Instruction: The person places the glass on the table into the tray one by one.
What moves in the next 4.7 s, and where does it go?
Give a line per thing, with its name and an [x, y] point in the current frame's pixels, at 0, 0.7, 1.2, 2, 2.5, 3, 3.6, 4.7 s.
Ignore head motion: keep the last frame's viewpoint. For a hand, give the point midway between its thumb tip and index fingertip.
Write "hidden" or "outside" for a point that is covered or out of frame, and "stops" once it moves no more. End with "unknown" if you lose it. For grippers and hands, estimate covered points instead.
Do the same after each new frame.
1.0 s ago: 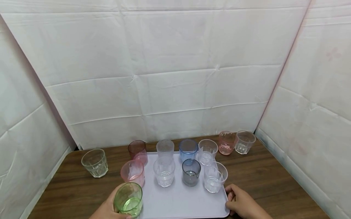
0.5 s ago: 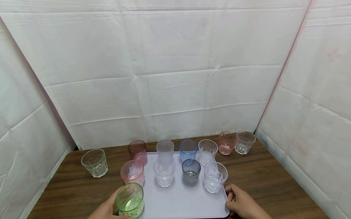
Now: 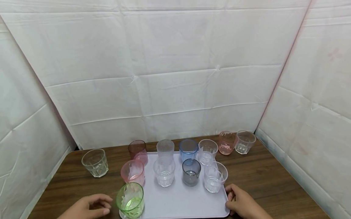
clear faceted glass: [96, 163] [96, 163] [96, 163] [97, 164] [100, 167] [100, 169] [110, 162] [166, 188]
left hand: [113, 201] [77, 178] unknown

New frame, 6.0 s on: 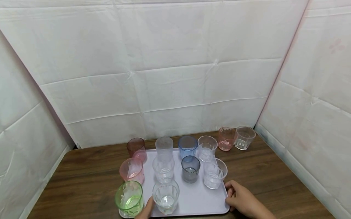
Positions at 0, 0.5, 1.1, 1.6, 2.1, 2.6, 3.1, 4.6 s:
clear faceted glass: [245, 138] [245, 138] [245, 138] [245, 138] [245, 138] [244, 138] [245, 140] [217, 162]
right hand: [225, 193] [225, 193] [225, 193] [243, 168] [264, 138] [245, 133] [243, 136] [214, 158]

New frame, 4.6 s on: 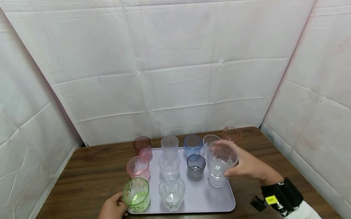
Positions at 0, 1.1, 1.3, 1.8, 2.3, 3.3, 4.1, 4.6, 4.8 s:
clear faceted glass: [222, 159] [199, 189] stops
pink glass: [232, 136] [232, 136] [232, 136] [232, 136] [232, 136] [232, 139] [238, 145] [247, 171] [242, 189]
right hand: [220, 157] [197, 187] [198, 187] [205, 194] [231, 176] [235, 134] [235, 140] [244, 167] [239, 184]

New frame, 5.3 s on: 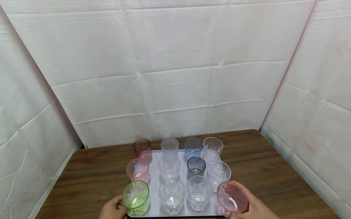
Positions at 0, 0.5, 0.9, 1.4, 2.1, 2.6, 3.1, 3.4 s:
right hand: [230, 196] [227, 194] [228, 194] [233, 180] [228, 187] stops

